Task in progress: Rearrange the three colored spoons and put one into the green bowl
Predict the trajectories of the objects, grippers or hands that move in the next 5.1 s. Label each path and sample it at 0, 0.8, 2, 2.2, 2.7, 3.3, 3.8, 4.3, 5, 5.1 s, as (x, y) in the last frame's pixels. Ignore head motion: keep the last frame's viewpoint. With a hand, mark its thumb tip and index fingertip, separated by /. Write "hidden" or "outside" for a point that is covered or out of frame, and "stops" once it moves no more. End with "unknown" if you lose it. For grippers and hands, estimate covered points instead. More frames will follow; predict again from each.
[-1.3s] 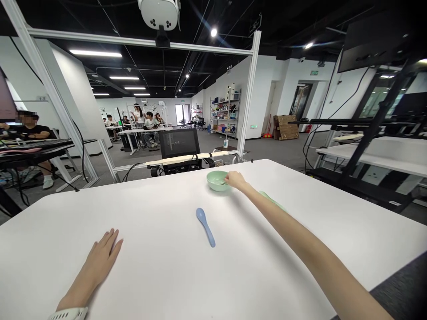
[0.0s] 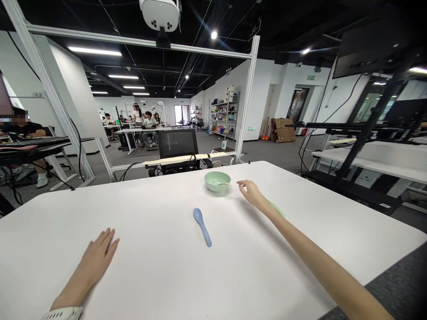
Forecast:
beige spoon: (222, 184) (226, 174) (237, 213) stops
blue spoon: (203, 227) (203, 227) (203, 227) (203, 227) (203, 227) (203, 227) (202, 225) (259, 194) (269, 203) (270, 201)
green spoon: (276, 208) (276, 208) (276, 208) (276, 208) (266, 201) (194, 221) (192, 232) (202, 227) stops
left hand: (115, 240)/(113, 231) (116, 241)/(114, 231) (116, 241)/(114, 231) (116, 241)/(114, 231) (115, 240)/(114, 231) (197, 217)/(198, 235) (194, 216)/(190, 239) (207, 225)/(200, 222) (198, 218)/(202, 231) (199, 218)/(202, 231)
right hand: (241, 186)/(235, 184) (228, 176)/(225, 174) (238, 213)/(235, 213) (238, 214)/(234, 213) (269, 202)/(272, 203) (192, 225)/(194, 234) (201, 228)/(197, 218) (257, 196)/(255, 189) (269, 203)/(268, 201) (270, 203)/(269, 201)

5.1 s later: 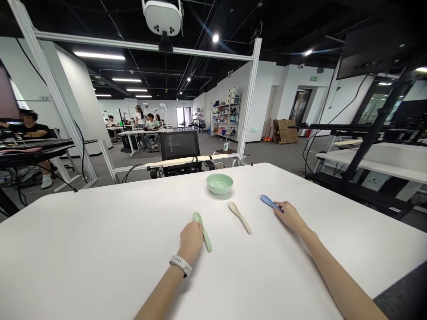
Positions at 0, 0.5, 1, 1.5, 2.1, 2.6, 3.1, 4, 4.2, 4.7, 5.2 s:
beige spoon: (240, 218) (240, 218) (240, 218) (240, 218) (240, 218) (240, 218) (240, 218) (240, 218) (237, 214) (235, 183) (221, 185)
left hand: (200, 221)/(203, 235) (200, 222)/(203, 236) (199, 222)/(202, 234) (199, 221)/(201, 234) (198, 220)/(200, 232) (195, 219)/(198, 232) (119, 237)/(119, 231) (113, 244)/(113, 233) stops
right hand: (273, 206)/(271, 204) (271, 203)/(273, 206) (272, 203)/(273, 206) (274, 205)/(274, 204) (275, 205)/(274, 204) (276, 202)/(276, 201) (247, 202)/(241, 198) (246, 204)/(241, 203) (238, 214)/(238, 209) (236, 185)/(234, 187) (225, 184)/(223, 187)

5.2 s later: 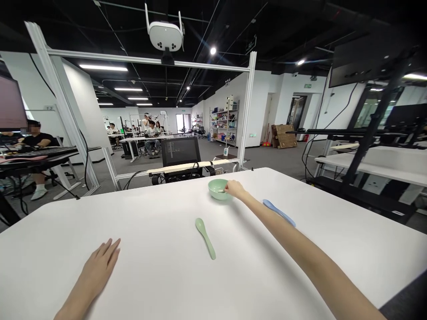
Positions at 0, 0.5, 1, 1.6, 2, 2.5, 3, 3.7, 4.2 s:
beige spoon: (223, 190) (226, 191) (226, 191) (226, 191) (225, 190) (242, 201) (245, 228) stops
right hand: (227, 190)/(225, 192) (243, 193)/(240, 190) (256, 214)/(251, 212) (234, 189)/(234, 189) (227, 188)/(225, 191) (249, 202)/(250, 206) (254, 237)/(256, 238) (250, 236)/(248, 234) (247, 235)/(246, 232)

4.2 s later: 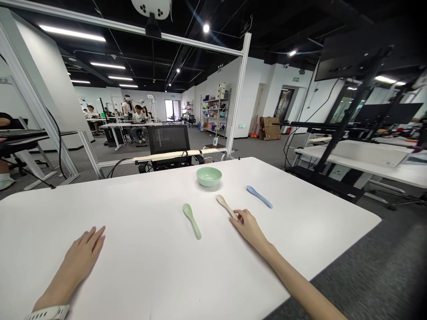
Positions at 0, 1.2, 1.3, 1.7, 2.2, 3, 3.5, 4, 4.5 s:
blue spoon: (260, 196) (165, 221) (163, 223) (181, 223) (190, 221) hidden hidden (188, 221) (188, 221)
green spoon: (192, 220) (192, 220) (192, 220) (216, 198) (260, 194) stops
left hand: (100, 239)/(101, 228) (170, 209)/(172, 225) (168, 209)/(169, 226) (181, 212)/(180, 227) (194, 218)/(187, 214) unknown
right hand: (230, 217)/(230, 214) (186, 218)/(187, 208) (189, 217)/(191, 206) (211, 207)/(207, 197) (257, 193)/(255, 190) (257, 195)/(257, 196) stops

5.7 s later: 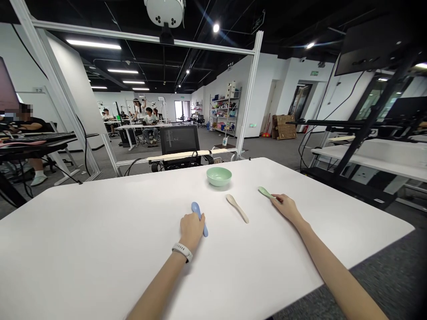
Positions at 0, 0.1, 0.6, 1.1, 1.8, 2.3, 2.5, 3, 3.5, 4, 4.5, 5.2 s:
left hand: (202, 214)/(200, 226) (202, 214)/(201, 226) (203, 214)/(201, 226) (205, 216)/(200, 223) (203, 213)/(200, 225) (190, 205)/(187, 219) (152, 206)/(150, 216) (122, 228)/(121, 220) stops
right hand: (269, 195)/(269, 197) (269, 195)/(269, 197) (270, 197)/(270, 198) (270, 197)/(270, 198) (272, 197)/(271, 197) (273, 196)/(272, 195) (265, 190)/(263, 188) (241, 196)/(237, 194) (225, 199)/(220, 198) (203, 215)/(201, 218) (202, 220)/(201, 221) (203, 220)/(201, 221)

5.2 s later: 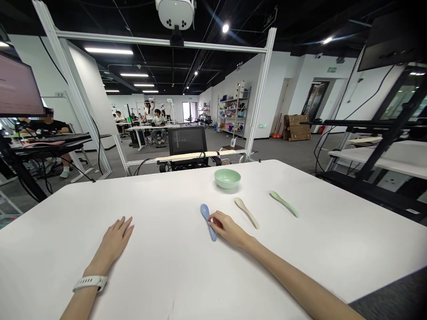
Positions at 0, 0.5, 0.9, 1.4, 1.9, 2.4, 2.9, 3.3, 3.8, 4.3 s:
beige spoon: (247, 212) (247, 212) (247, 212) (247, 212) (247, 212) (247, 212) (241, 179) (228, 179) (231, 181) (231, 181)
right hand: (210, 223)/(208, 224) (210, 222)/(208, 223) (211, 222)/(208, 223) (233, 198)/(229, 196) (253, 200)/(247, 198) (249, 203)/(247, 201) (243, 182)/(240, 183) (229, 179)/(230, 181) (253, 197)/(248, 194) (256, 203)/(251, 200)

